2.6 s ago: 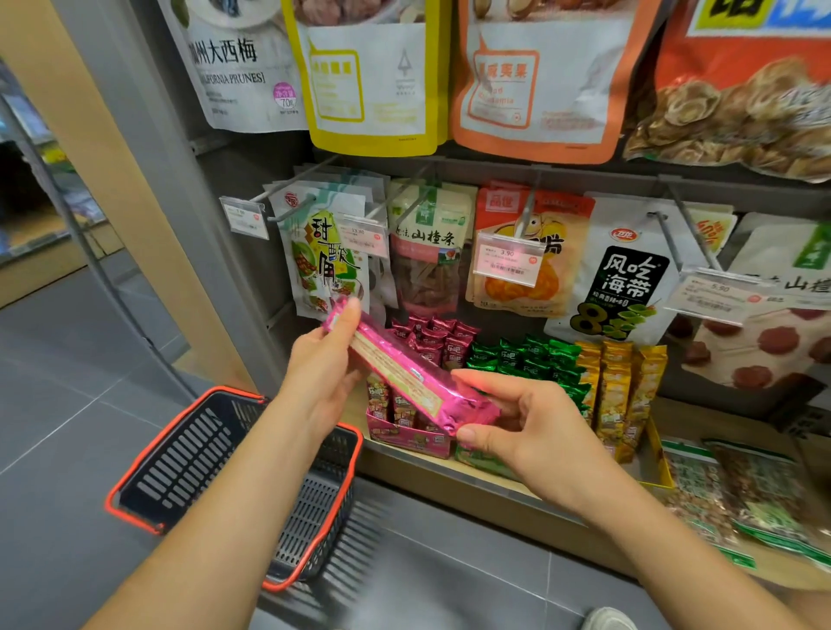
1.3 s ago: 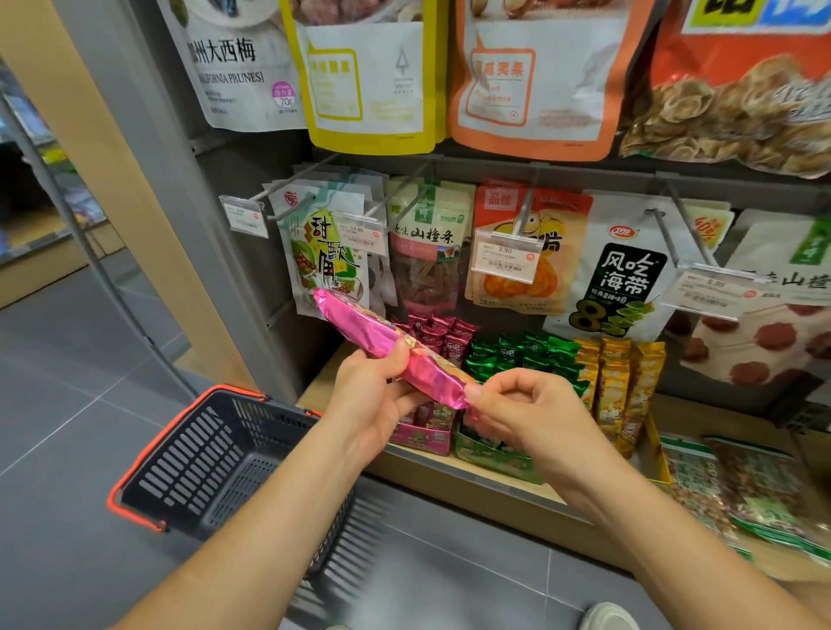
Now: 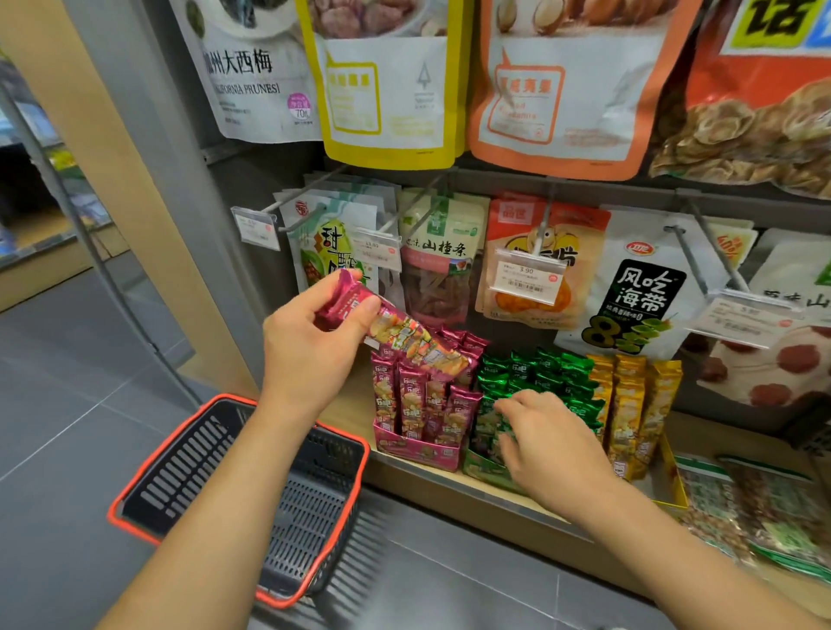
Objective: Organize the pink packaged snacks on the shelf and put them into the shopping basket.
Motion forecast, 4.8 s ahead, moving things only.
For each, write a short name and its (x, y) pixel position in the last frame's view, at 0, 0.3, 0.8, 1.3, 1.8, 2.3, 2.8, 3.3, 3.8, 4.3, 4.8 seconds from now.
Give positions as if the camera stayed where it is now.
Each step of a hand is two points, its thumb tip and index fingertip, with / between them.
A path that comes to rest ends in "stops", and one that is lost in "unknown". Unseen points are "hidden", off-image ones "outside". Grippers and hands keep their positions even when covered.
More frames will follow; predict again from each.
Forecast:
pink snack packet: (396, 331) (432, 336) (461, 359) (461, 362) hidden hidden hidden hidden hidden hidden hidden
pink snack packet: hidden hidden hidden hidden (468, 353) (489, 343) (520, 444) (512, 462) (507, 465) (517, 460) (456, 410)
left hand: (371, 300)/(359, 272) (428, 333)/(423, 295) (462, 361)/(466, 329) (444, 355)/(464, 329) (466, 382)/(473, 356) (444, 397)/(461, 371) (522, 413)/(543, 353) (484, 341)/(507, 347) (441, 364)/(439, 401) (454, 348)/(465, 346) (371, 310)/(404, 315)
right hand: (496, 426)/(491, 398) (470, 383)/(474, 344) (484, 374)/(482, 372) (469, 353)/(467, 337) (475, 355)/(470, 358) (509, 357)/(499, 336) (545, 378)/(540, 366) (502, 363)/(450, 438) (479, 381)/(471, 468) (470, 408)/(473, 415) (457, 469)/(447, 410)

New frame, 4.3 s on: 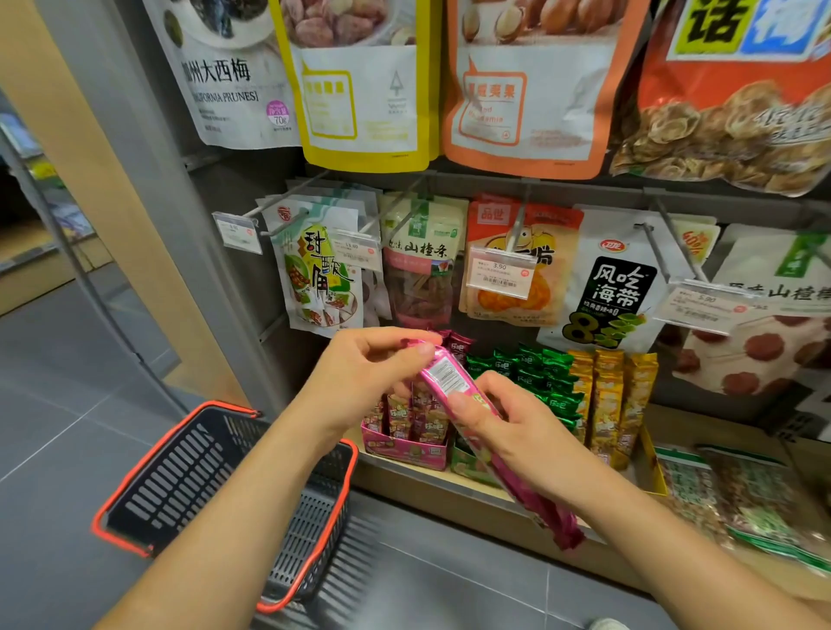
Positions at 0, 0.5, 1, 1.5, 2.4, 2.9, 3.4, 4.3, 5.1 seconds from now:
pink snack packet: (493, 448) (436, 403) (403, 398) (397, 377) (407, 387) (405, 372) (401, 314) (447, 354) hidden
left hand: (431, 342)/(443, 340) (352, 308)/(384, 313) (379, 339)/(347, 324) (351, 338)/(344, 309) (358, 327)/(358, 318) (381, 329)/(382, 306) (375, 314)/(369, 281) (436, 353)/(449, 319) (453, 384)/(452, 363)
right hand: (447, 399)/(452, 407) (436, 459)/(426, 402) (452, 463)/(424, 384) (467, 425)/(445, 377) (448, 477)/(436, 389) (450, 423)/(443, 394) (451, 365)/(477, 326) (475, 357)/(465, 347) (453, 344)/(459, 343)

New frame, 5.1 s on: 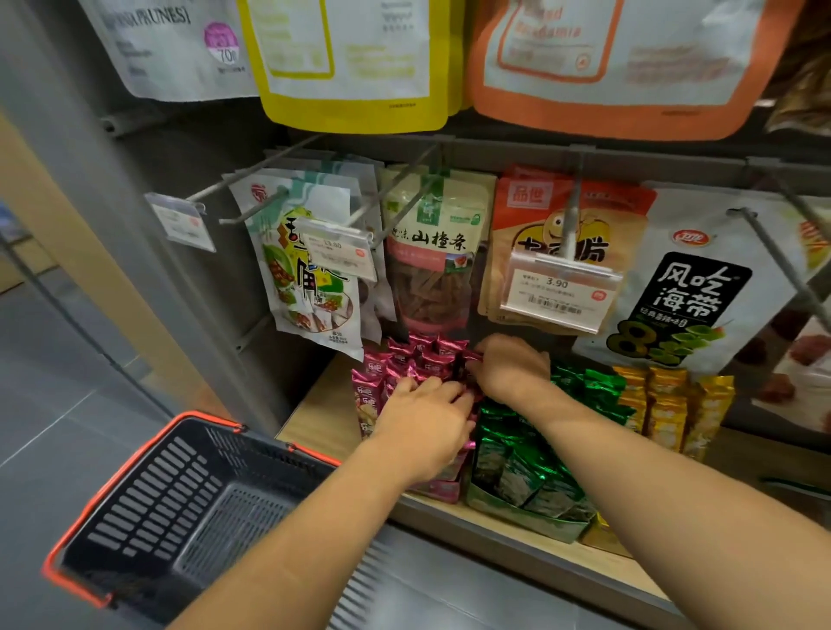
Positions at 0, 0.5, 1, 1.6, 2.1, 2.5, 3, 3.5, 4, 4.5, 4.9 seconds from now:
pink snack packet: (470, 364) (525, 380) (528, 543) (478, 568) (449, 515) (416, 520) (408, 481) (437, 481) (447, 458) (592, 511) (628, 484)
left hand: (471, 414)/(470, 384) (462, 395)/(479, 362) (547, 550)/(524, 456) (382, 389)/(421, 402) (322, 349)/(372, 358) (297, 360)/(319, 372) (270, 347)/(298, 352) (324, 364)/(342, 376) (503, 484)/(494, 450) outside/(535, 553) (423, 511)/(449, 520)
right hand: (470, 356)/(477, 353) (572, 419)/(543, 362) (551, 566)/(558, 401) (463, 607)/(469, 585) outside/(464, 521) outside/(463, 495) (462, 607)/(485, 555) (525, 562)/(486, 497) (523, 514)/(507, 476) (602, 444)/(612, 428) (669, 438)/(703, 411)

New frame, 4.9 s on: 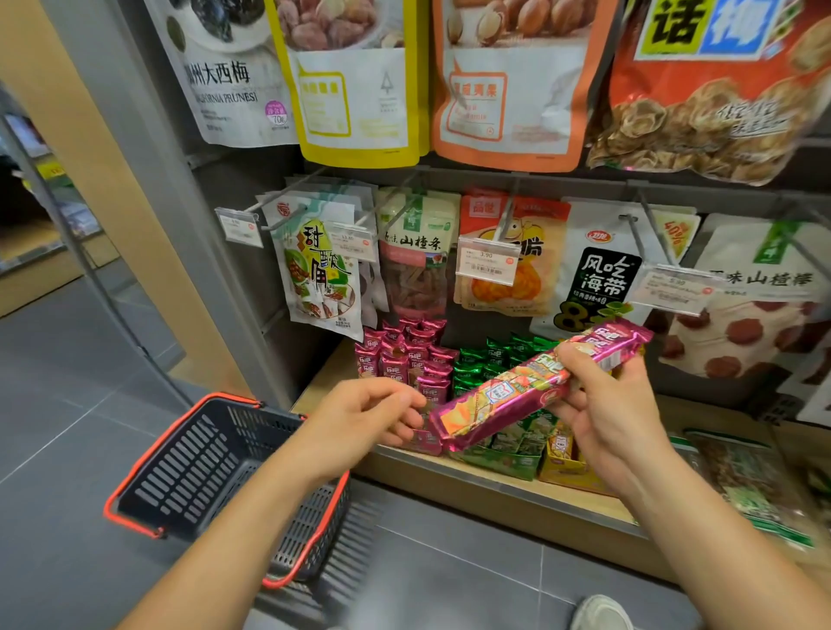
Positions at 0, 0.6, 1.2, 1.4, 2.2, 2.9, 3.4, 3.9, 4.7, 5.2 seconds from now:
pink snack packet: (539, 383) (479, 390) (477, 382) (478, 374) (468, 312) (451, 341) (442, 341) hidden hidden hidden
pink snack packet: hidden hidden hidden hidden hidden hidden (431, 394) (437, 397) (426, 406) (409, 406)
left hand: (409, 398)/(425, 404) (380, 400)/(390, 394) (400, 404)/(390, 380) (402, 391)/(390, 395) (448, 371)/(444, 342) (423, 390)/(448, 346) (379, 351)/(401, 329) (403, 353)/(405, 348) (348, 290)/(351, 305) (353, 316)/(384, 331)
right hand: (557, 348)/(584, 337) (554, 352)/(546, 346) (517, 375)/(535, 340) (513, 375)/(535, 338) (493, 318)/(489, 290) (451, 336)/(454, 331) (441, 339)/(444, 328) (464, 385)/(437, 362) (422, 363)/(408, 425) (399, 411)/(415, 423)

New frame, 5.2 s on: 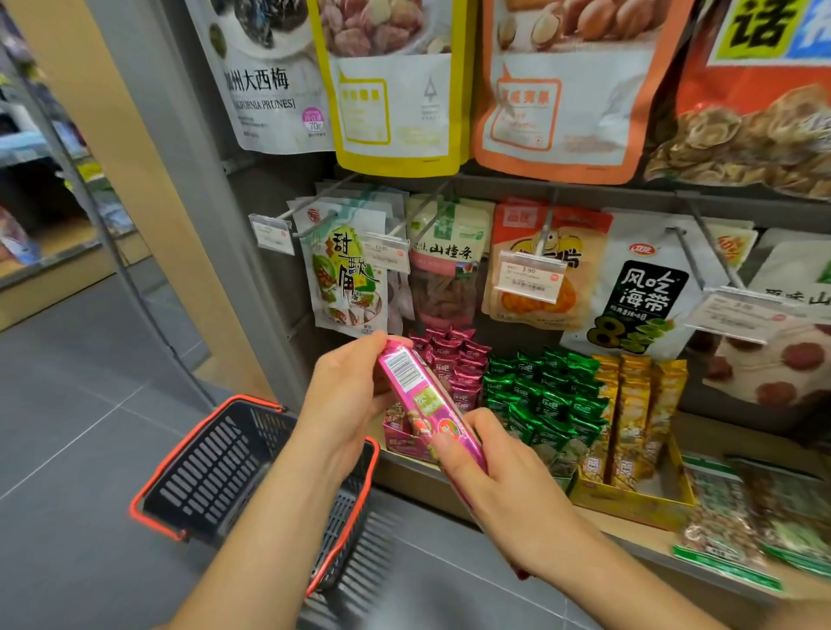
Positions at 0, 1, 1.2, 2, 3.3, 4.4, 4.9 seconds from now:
pink snack packet: (444, 429) (460, 416) (462, 425) (528, 391) (486, 413) (411, 404) (392, 407)
left hand: (386, 330)/(418, 347) (478, 385)/(475, 378) (490, 402)/(482, 383) (453, 456)/(440, 414) (439, 439)/(433, 414) (368, 346)/(363, 350) (361, 360)/(365, 362)
right hand: (437, 437)/(450, 447) (484, 389)/(462, 363) (475, 387)/(455, 370) (586, 348)/(581, 346) (529, 400)/(520, 375) (428, 471)/(448, 458) (446, 464)/(462, 425)

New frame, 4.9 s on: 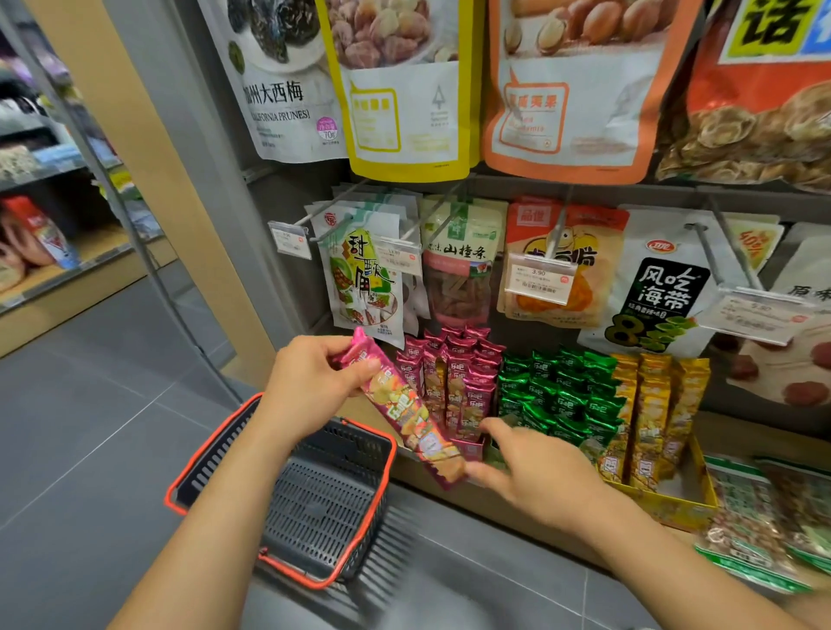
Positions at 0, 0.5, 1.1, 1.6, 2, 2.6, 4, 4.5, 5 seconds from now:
pink snack packet: (405, 407) (435, 395) (458, 409) hidden hidden hidden hidden hidden hidden
pink snack packet: hidden hidden hidden (459, 357) (459, 352) (505, 474) (511, 411) (461, 421) (442, 406)
left hand: (376, 361)/(379, 363) (435, 384)/(439, 357) (449, 392)/(462, 381) (450, 386)/(459, 383) (442, 397)/(455, 378) (498, 394)/(519, 396) (462, 361)/(469, 368) (400, 323)/(422, 324) (381, 311)/(400, 341)
right hand: (459, 462)/(475, 424) (487, 397)/(474, 367) (477, 379)/(470, 385) (464, 355)/(467, 350) (475, 355)/(467, 335) (536, 367)/(525, 367) (500, 410)/(517, 415) (459, 453)/(461, 388) (453, 464)/(453, 386)

